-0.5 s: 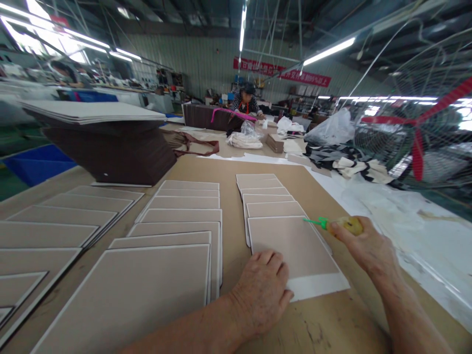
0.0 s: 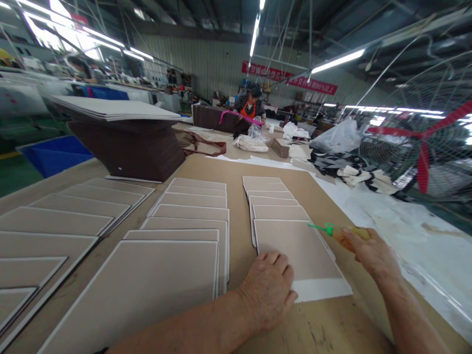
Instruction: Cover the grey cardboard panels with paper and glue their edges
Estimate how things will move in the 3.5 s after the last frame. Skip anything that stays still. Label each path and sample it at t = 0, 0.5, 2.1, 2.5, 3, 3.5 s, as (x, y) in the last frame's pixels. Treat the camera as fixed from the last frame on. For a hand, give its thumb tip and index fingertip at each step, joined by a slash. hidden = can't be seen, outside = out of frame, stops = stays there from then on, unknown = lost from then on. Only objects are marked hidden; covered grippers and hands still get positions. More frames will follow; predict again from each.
yellow glue bottle with green nozzle: (346, 235) (342, 237) (349, 233) (351, 234) (349, 237) (323, 235)

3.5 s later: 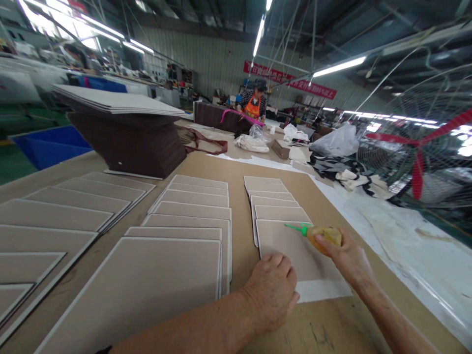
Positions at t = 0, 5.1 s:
left hand: (304, 299)/(292, 279) (288, 275)/(274, 248)

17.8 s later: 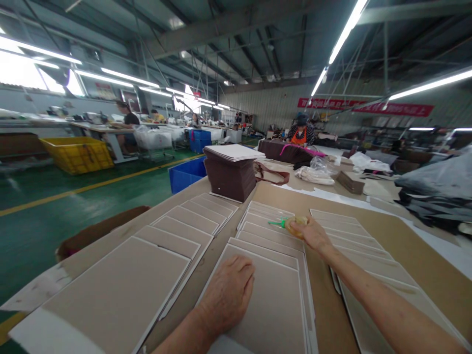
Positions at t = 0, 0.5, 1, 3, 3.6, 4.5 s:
yellow glue bottle with green nozzle: hidden hidden hidden (284, 224) (350, 268) (309, 249)
left hand: (252, 277)/(258, 280) (252, 277)/(258, 279) (251, 276)/(259, 278) (252, 277)/(257, 278) (233, 317)/(240, 295) (232, 319)/(241, 296)

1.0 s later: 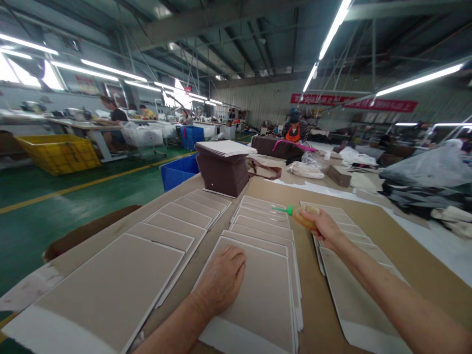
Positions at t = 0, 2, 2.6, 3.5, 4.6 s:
yellow glue bottle with green nozzle: hidden (275, 215) (333, 252) (297, 237) (316, 241)
left hand: (243, 264)/(250, 266) (244, 265)/(249, 266) (227, 302)/(233, 282) stops

